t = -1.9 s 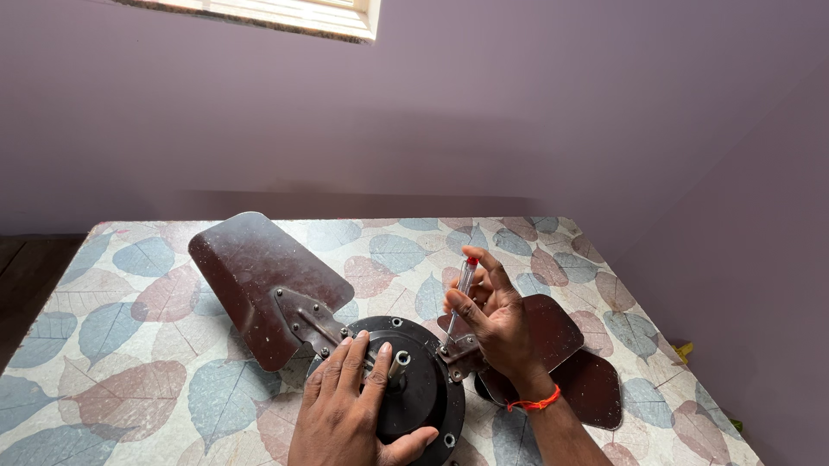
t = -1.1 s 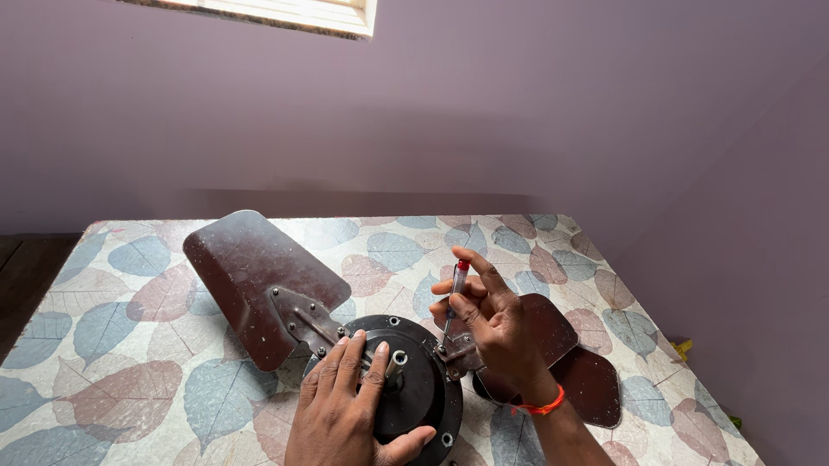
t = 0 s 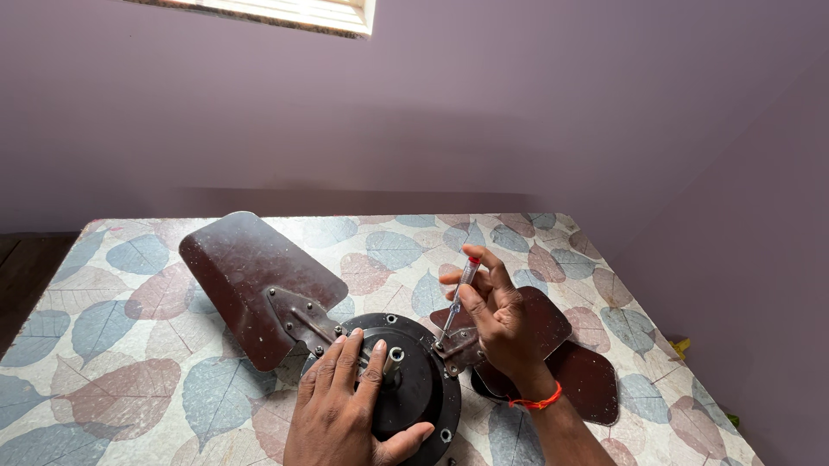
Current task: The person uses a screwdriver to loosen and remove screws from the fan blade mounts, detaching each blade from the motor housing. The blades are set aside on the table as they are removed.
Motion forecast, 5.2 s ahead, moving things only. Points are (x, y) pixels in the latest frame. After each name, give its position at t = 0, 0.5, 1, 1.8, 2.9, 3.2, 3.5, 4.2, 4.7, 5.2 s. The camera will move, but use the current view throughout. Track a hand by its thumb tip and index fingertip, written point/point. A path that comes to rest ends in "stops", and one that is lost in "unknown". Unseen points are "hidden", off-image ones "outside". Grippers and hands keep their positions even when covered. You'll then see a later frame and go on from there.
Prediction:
right hand: (462, 290)/(464, 251) (461, 292)/(470, 256) (453, 297)/(462, 257) (430, 307)/(445, 259) (446, 292)/(459, 251) (443, 297)/(454, 254) (435, 307)/(448, 259) (450, 298)/(460, 254) (446, 302)/(463, 246) (441, 311)/(464, 248)

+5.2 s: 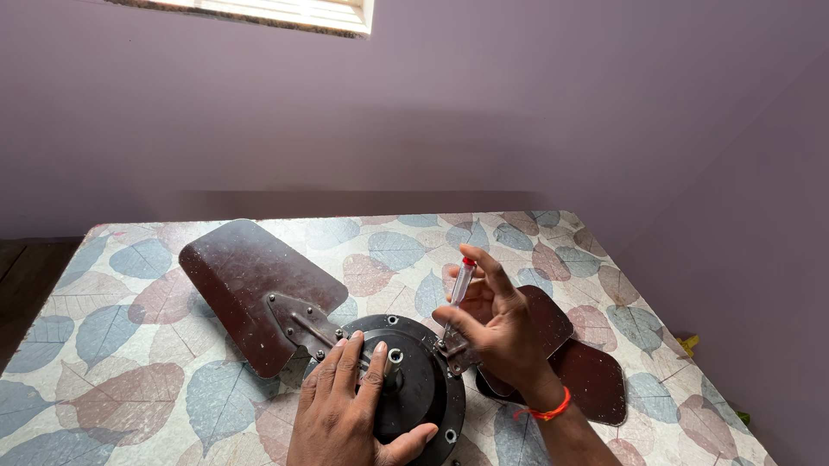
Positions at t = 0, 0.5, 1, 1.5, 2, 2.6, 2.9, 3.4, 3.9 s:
clear screwdriver with red cap: (459, 290) (457, 292) (463, 291) (464, 296) (461, 299) (464, 301) (492, 296) (469, 333) (470, 332)
right hand: (444, 313)/(466, 250) (447, 306)/(460, 249) (464, 300)/(468, 250) (448, 303)/(464, 259) (451, 300)/(459, 257) (449, 301)/(462, 259) (466, 289)/(461, 263) (442, 347)/(441, 346) (443, 337)/(443, 338)

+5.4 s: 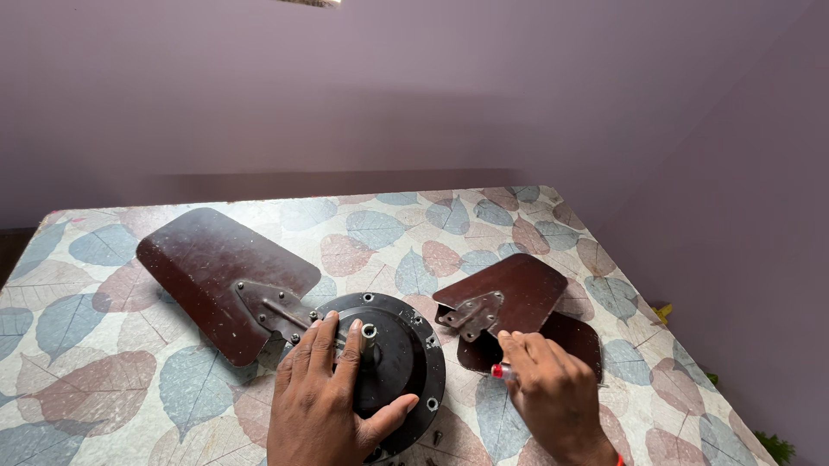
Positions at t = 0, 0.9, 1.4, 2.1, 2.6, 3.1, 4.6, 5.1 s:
clear screwdriver with red cap: (509, 373) (479, 391) (472, 381) (468, 361) (448, 268) (432, 271) (424, 272) (424, 272)
black round fan motor housing: (368, 368) (369, 368) (364, 372) (350, 369) stops
brown fan blade: (509, 296) (574, 336) stops
brown fan blade: (224, 280) (218, 295) (308, 254) (481, 289) (517, 299) (520, 307) stops
small metal screw: (294, 338) (294, 338) (294, 338) (294, 338) (294, 338) (415, 319) stops
left hand: (413, 401)/(356, 324) (416, 396)/(354, 324) (383, 421)/(328, 322) (364, 390)/(294, 300) (376, 365)/(350, 309) stops
right hand: (517, 362)/(507, 336) (439, 375)/(443, 346) (428, 389)/(431, 350) (429, 391)/(442, 337) (449, 269)/(475, 228) (420, 277)/(441, 233) (421, 272)/(425, 230) (425, 272)/(429, 234)

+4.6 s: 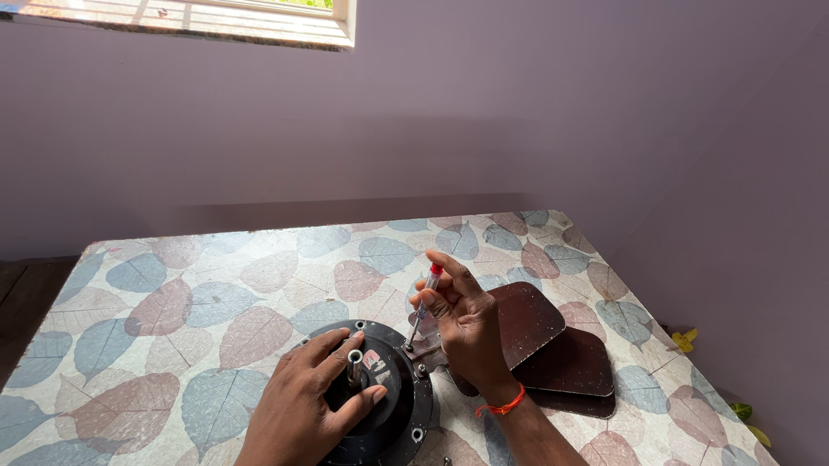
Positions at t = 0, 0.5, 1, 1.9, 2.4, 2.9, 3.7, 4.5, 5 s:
right hand: (423, 297)/(427, 256) (428, 297)/(430, 260) (416, 302)/(420, 264) (419, 301)/(428, 255) (433, 298)/(445, 252) (428, 300)/(439, 253) (436, 302)/(433, 264) (429, 303)/(440, 266) (425, 299)/(440, 266)

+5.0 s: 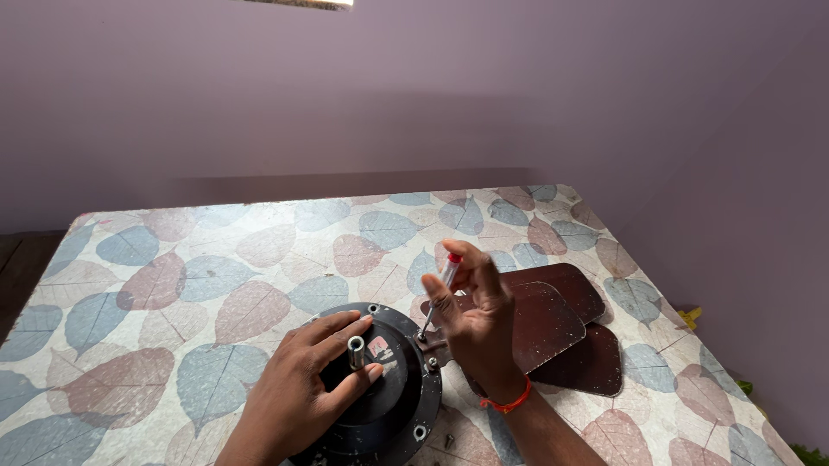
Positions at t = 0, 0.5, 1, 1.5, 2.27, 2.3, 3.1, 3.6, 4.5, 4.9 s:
clear screwdriver with red cap: (442, 286) (449, 287) (450, 281) (470, 288) (439, 284) (438, 284) (446, 296) (445, 297) (449, 297) (437, 299)
black round fan motor housing: (363, 383) (364, 385) (370, 382) (388, 386) (365, 391) stops
small metal screw: (421, 337) (422, 335) (426, 330) (437, 342) (417, 340) stops
left hand: (379, 372)/(370, 322) (382, 370)/(372, 319) (383, 366)/(373, 316) (399, 374)/(388, 322) (377, 377)/(368, 324) stops
right hand: (428, 279)/(443, 244) (437, 273)/(452, 244) (436, 273)/(455, 242) (459, 274)/(479, 249) (430, 284)/(446, 238) (430, 285)/(446, 238) (439, 302)/(470, 252) (451, 303)/(468, 253) (446, 298)/(462, 253) (441, 301)/(447, 256)

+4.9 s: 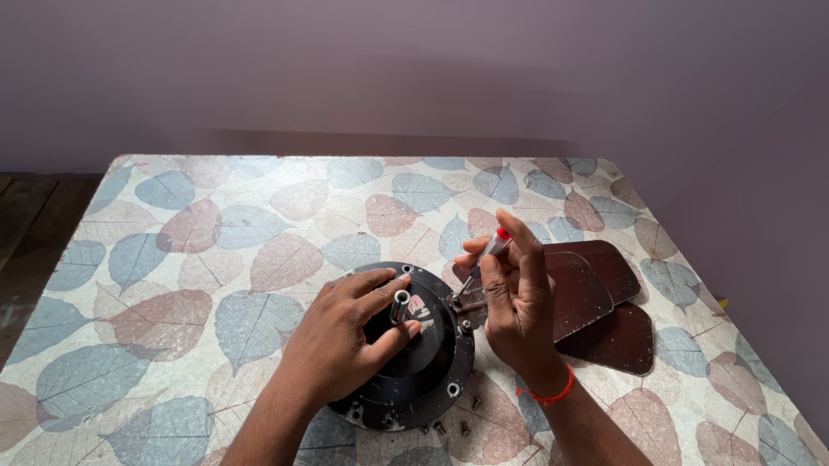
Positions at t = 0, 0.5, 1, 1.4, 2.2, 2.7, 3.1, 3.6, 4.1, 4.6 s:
clear screwdriver with red cap: (484, 259) (493, 255) (492, 254) (496, 252) (502, 253) (479, 288) (477, 299) (503, 341) (485, 280) (498, 260)
small metal screw: (455, 299) (455, 296) (455, 294) (455, 293) (455, 294) (444, 294) (450, 284) (473, 370) (488, 408) hidden
right hand: (488, 262)/(500, 215) (493, 254)/(514, 212) (488, 259)/(520, 212) (489, 256)/(518, 214) (504, 254)/(538, 204) (445, 294)/(476, 306) (450, 300)/(445, 286) (477, 383)/(477, 371) (485, 290)/(460, 274) (504, 260)/(515, 214)

